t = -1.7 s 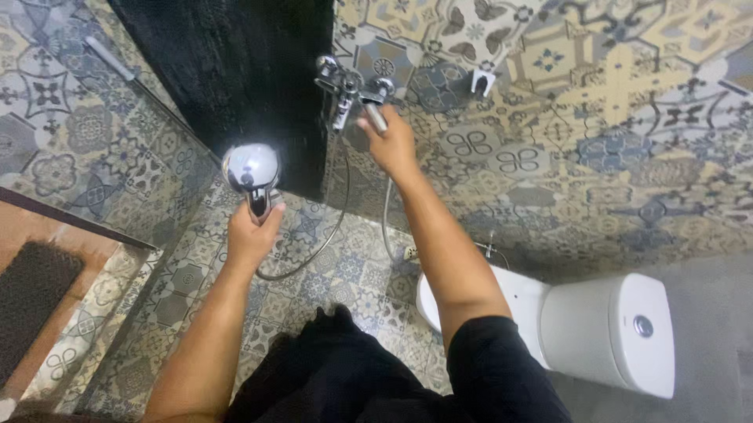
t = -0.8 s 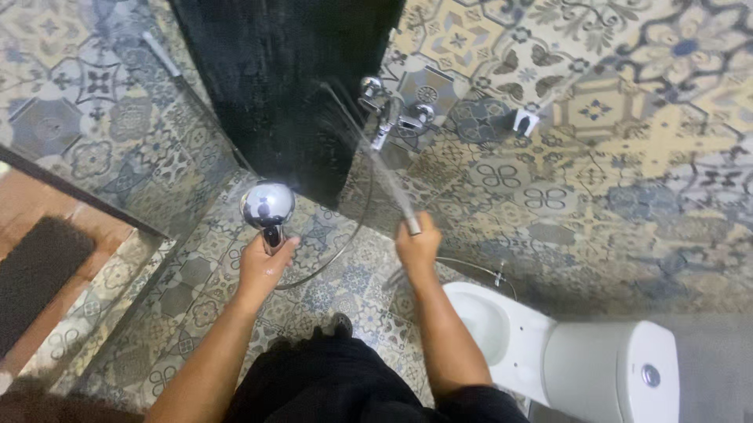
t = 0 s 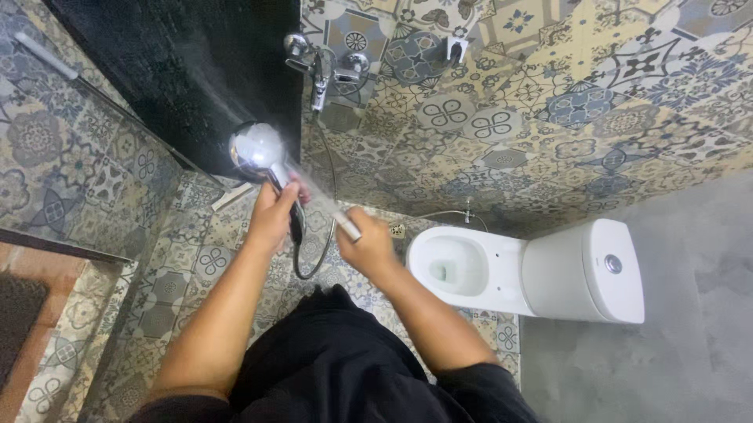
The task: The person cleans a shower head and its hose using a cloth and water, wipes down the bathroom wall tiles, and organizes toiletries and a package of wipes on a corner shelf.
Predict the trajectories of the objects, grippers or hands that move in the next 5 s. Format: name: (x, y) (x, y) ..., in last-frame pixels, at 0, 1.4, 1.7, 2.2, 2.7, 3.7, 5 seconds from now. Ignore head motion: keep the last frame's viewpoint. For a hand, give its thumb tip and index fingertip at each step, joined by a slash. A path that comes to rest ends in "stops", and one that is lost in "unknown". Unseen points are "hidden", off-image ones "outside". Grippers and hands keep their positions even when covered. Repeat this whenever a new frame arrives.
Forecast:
chrome shower head: (261, 154) (199, 165) (204, 167) (174, 164) (203, 164) (235, 142) (275, 133)
chrome bidet sprayer: (348, 227) (394, 165) (394, 175) (398, 167) (418, 184) (397, 179) (365, 155)
metal shower hose: (320, 261) (300, 222) (304, 255) (296, 235) (313, 246) (330, 247) (354, 235)
left hand: (294, 185)/(296, 179) (250, 186)/(248, 195) (256, 188)/(253, 205) (235, 187)/(237, 213) (261, 188)/(258, 207) (280, 168)/(282, 189) (317, 157)/(315, 170)
right hand: (341, 223)/(346, 223) (385, 163)/(391, 170) (376, 166)/(379, 174) (374, 158)/(377, 165) (407, 178)/(408, 182) (388, 177)/(393, 181) (361, 157)/(367, 151)

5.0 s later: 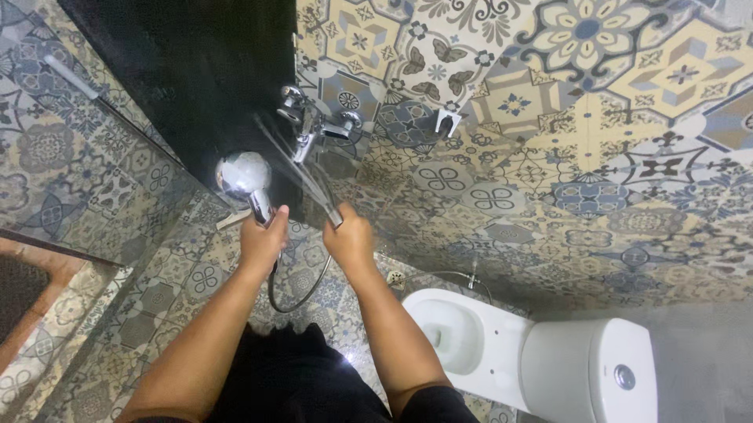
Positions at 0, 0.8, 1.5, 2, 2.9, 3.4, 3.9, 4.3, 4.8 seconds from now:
chrome shower head: (247, 181) (248, 153) (160, 157) (132, 175) (247, 219) (248, 186) (228, 170) (252, 167) (256, 169)
chrome bidet sprayer: (334, 216) (282, 243) (290, 305) (373, 315) (261, 289) (243, 262) (436, 253) (435, 248) (393, 231)
metal shower hose: (306, 296) (284, 305) (269, 292) (196, 280) (280, 272) (241, 304) (266, 315) (263, 302) (267, 307)
left hand: (285, 210)/(281, 221) (285, 172)/(285, 171) (178, 153)/(211, 168) (178, 195)/(173, 195) (266, 254)/(265, 252) (264, 209)/(271, 201) (255, 199)/(250, 193) (278, 196)/(270, 192) (282, 199)/(276, 198)
right hand: (328, 218)/(337, 212) (288, 240)/(297, 240) (293, 308)/(302, 299) (373, 321)/(377, 314) (271, 288)/(279, 284) (256, 263)/(265, 256) (444, 243)/(443, 254) (438, 241)/(444, 249) (398, 223)/(403, 234)

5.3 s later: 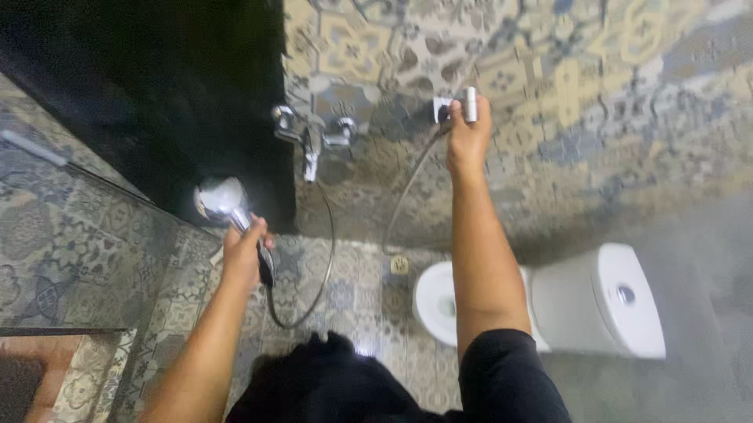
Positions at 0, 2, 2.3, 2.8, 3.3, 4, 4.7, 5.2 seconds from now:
chrome shower head: (224, 204) (174, 165) (192, 164) (260, 167) (301, 149) (270, 133) (236, 106) (220, 76)
chrome bidet sprayer: (469, 106) hidden hidden (462, 83) stops
green cloth: hidden hidden outside (440, 188) (451, 150) (466, 169) (314, 234) (294, 231)
metal shower hose: (308, 311) (245, 234) (240, 245) (272, 261) (327, 250) (324, 243) (272, 252) (264, 232)
left hand: (261, 221)/(256, 222) (189, 191)/(199, 190) (201, 192)/(212, 191) (282, 208)/(276, 201) (324, 187)/(322, 170) (298, 167)/(297, 166) (255, 133)/(274, 128) (282, 105)/(259, 70)
right hand: (454, 102)/(459, 102) outside outside (445, 197)/(454, 189) (447, 163)/(453, 144) (457, 188)/(473, 164) (324, 229)/(322, 219) (281, 228)/(298, 223)

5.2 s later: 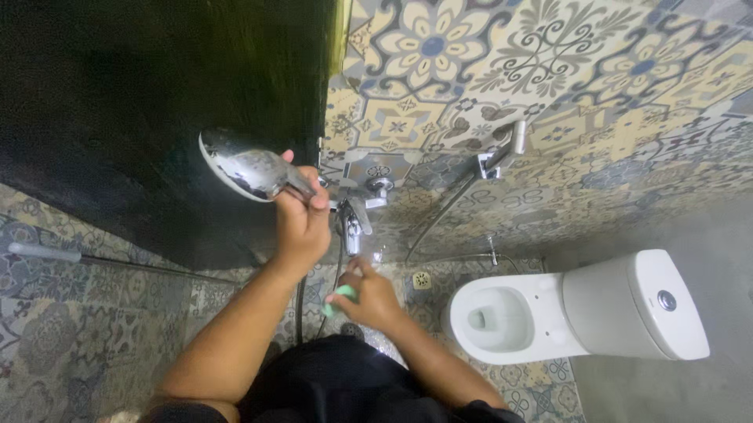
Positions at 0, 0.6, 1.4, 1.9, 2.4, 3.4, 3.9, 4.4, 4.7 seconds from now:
chrome shower head: (253, 172) (342, 102) hidden hidden hidden hidden hidden hidden hidden
green cloth: (340, 298) (314, 297) (396, 200) hidden hidden hidden (702, 84) (500, 288) (511, 316)
metal shower hose: (320, 320) (316, 280) (458, 174) outside hidden outside (650, 19) (555, 94) (519, 122)
left hand: (323, 191)/(291, 154) (383, 150)/(353, 104) (625, 7)/outside outside outside outside outside unknown
right hand: (328, 299)/(341, 287) (311, 293)/(316, 273) (422, 173)/(408, 174) unknown

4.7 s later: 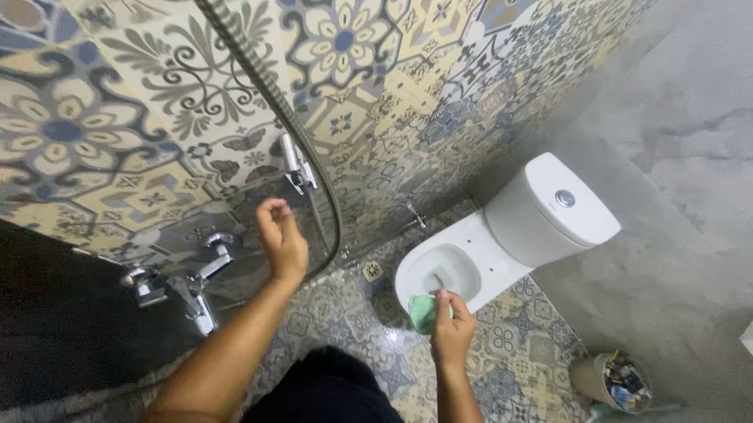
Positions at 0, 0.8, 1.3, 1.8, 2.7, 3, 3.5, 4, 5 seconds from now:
chrome bidet sprayer: (292, 159) (288, 153) (353, 413) outside (363, 409) (336, 381) (381, 397) outside (271, 376)
green cloth: (424, 311) (290, 196) outside outside outside (408, 396) (340, 304) (330, 342) hidden
metal shower hose: (308, 147) (308, 147) (308, 147) (308, 147) (308, 147) (308, 147) (308, 147) (308, 147) (157, 173)
left hand: (285, 207)/(277, 200) (287, 290)/(282, 285) (257, 399)/(255, 392) outside (363, 408)/(350, 371) (353, 411)/(356, 396) outside/(388, 419) outside (287, 393)/(306, 392)
right hand: (441, 293)/(431, 295) (288, 174)/(285, 152) outside outside outside (395, 368)/(384, 359) (347, 285)/(336, 288) (331, 324)/(316, 324) (202, 190)/(219, 187)

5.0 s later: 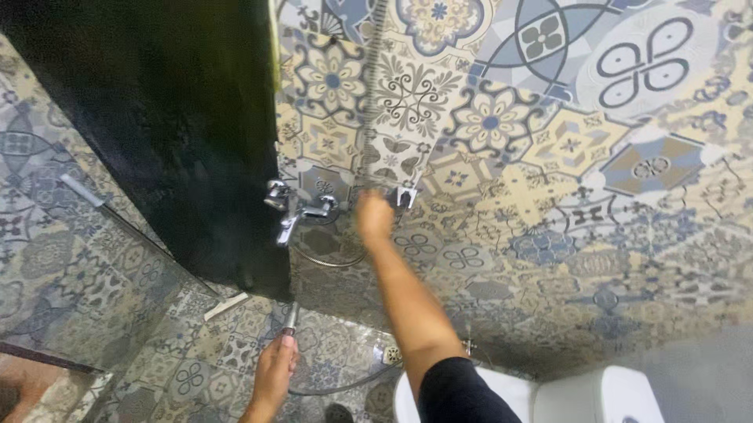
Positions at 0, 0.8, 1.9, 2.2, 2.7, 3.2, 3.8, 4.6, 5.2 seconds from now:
chrome bidet sprayer: (291, 321) (313, 265) (291, 217) (297, 213) (299, 217) (297, 202) (294, 205) (397, 281) (411, 224)
green cloth: hidden (395, 165) (305, 242) (307, 237) (308, 235) (307, 226) (303, 228) (382, 281) (390, 230)
metal shower hose: (365, 165) (417, 99) (412, 51) (403, 53) outside (433, 40) outside (453, 156) (453, 156)
left hand: (289, 339)/(295, 355) (311, 281)/(320, 293) (288, 234)/(308, 248) (291, 228)/(308, 242) (292, 229)/(309, 245) (291, 218)/(307, 232) (286, 221)/(304, 237) (390, 302)/(403, 282) (406, 248)/(406, 244)
right hand: (364, 192)/(371, 199) (394, 129)/(421, 127) outside outside outside outside outside (412, 205)/(401, 200) (417, 192)/(409, 191)

